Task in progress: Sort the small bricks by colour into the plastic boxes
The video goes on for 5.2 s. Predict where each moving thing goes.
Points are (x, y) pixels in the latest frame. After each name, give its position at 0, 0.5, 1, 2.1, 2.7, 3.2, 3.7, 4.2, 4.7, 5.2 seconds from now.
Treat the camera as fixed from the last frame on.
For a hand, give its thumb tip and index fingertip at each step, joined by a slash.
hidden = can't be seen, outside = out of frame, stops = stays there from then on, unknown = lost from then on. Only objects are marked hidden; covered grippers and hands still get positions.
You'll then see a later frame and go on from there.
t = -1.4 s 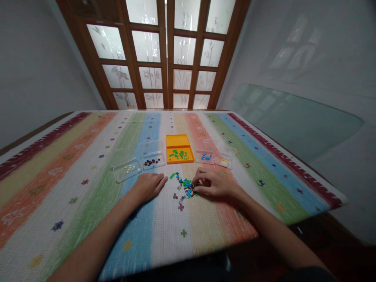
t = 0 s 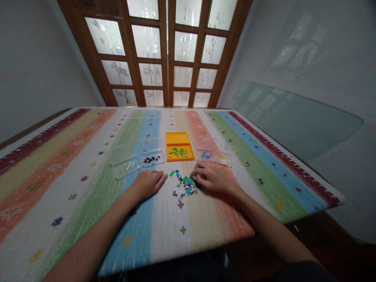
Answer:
small blue bricks: hidden (191, 181) (190, 182) (207, 153) hidden hidden hidden hidden hidden hidden
right hand: (195, 178)/(190, 180) (192, 183)/(189, 184) (192, 184)/(188, 185) (208, 153)/(206, 153) (203, 161)/(199, 161) (194, 185)/(188, 186) (195, 181)/(189, 183) (197, 180)/(194, 184) (193, 183)/(187, 185) (194, 182)/(189, 184)

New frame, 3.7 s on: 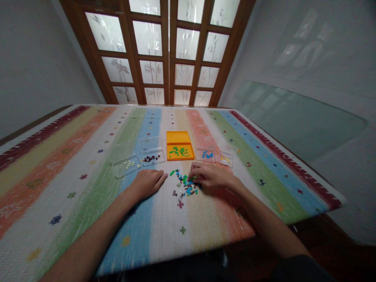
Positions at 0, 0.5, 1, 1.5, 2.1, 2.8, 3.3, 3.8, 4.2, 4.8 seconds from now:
small blue bricks: hidden (194, 180) (191, 181) (190, 181) (190, 182) (189, 181) (189, 180) (187, 179) (200, 157) (210, 152)
right hand: (195, 181)/(189, 183) (197, 180)/(194, 184) (193, 183)/(187, 185) (194, 182)/(189, 184) (193, 184)/(188, 187) (196, 184)/(192, 186) (199, 185)/(191, 184) (196, 186)/(188, 184) (203, 163)/(200, 163) (210, 154)/(209, 153)

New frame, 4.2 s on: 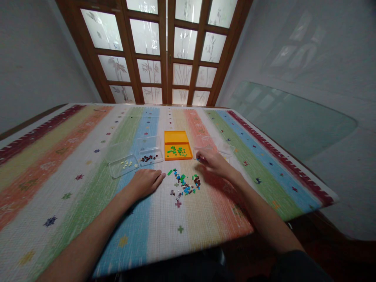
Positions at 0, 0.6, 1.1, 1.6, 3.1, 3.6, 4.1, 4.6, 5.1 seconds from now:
small blue bricks: (198, 157) (207, 152) (206, 150) (206, 154) hidden hidden hidden hidden hidden
small yellow brick: hidden hidden hidden hidden hidden hidden (175, 177) (174, 176) (224, 153)
right hand: (200, 163)/(198, 162) (208, 154)/(206, 153) (207, 154)/(203, 153) (212, 150)/(205, 150) (188, 179)/(181, 179) (180, 179)/(179, 180) (176, 179)/(177, 179) (174, 177)/(175, 177) (223, 152)/(226, 156)

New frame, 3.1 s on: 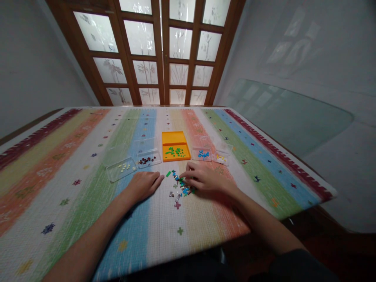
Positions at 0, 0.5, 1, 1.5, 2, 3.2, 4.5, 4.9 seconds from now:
small yellow brick: hidden hidden (174, 179) (172, 177) (222, 152) hidden hidden hidden
left hand: (163, 177)/(156, 185) (163, 177)/(156, 184) (163, 177)/(156, 184) (163, 177)/(156, 184) (163, 177)/(156, 184) (163, 177)/(155, 185) (174, 185)/(176, 186) (172, 181)/(179, 180)
right hand: (186, 180)/(179, 180) (179, 180)/(178, 181) (175, 180)/(176, 180) (173, 179)/(174, 179) (221, 151)/(224, 155) (201, 170)/(198, 171) stops

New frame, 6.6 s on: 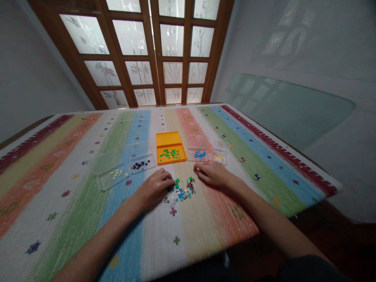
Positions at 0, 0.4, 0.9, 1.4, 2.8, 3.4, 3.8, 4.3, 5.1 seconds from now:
small white brick: hidden hidden hidden hidden (176, 182) (116, 164) (116, 167) (116, 171) hidden
left hand: (169, 183)/(176, 187) (169, 183)/(177, 187) (169, 184)/(176, 187) (168, 185)/(174, 189) (173, 184)/(175, 189) (118, 166)/(117, 163) (117, 170)/(118, 167) (115, 171)/(117, 168) (151, 186)/(151, 180)

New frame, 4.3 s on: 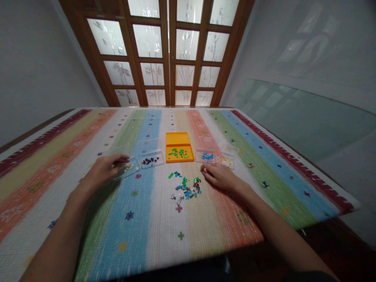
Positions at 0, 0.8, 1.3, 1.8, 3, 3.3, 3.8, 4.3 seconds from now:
small dark brown bricks: (173, 197) (173, 197) (173, 197) (171, 193) (169, 190) (169, 191) (170, 191) (168, 185)
left hand: (128, 164)/(129, 162) (160, 181)/(160, 176) (185, 205)/(174, 197) (176, 196)/(174, 198) (168, 192)/(172, 195) (168, 191)/(174, 194) (168, 190)/(174, 194) (167, 184)/(171, 188)

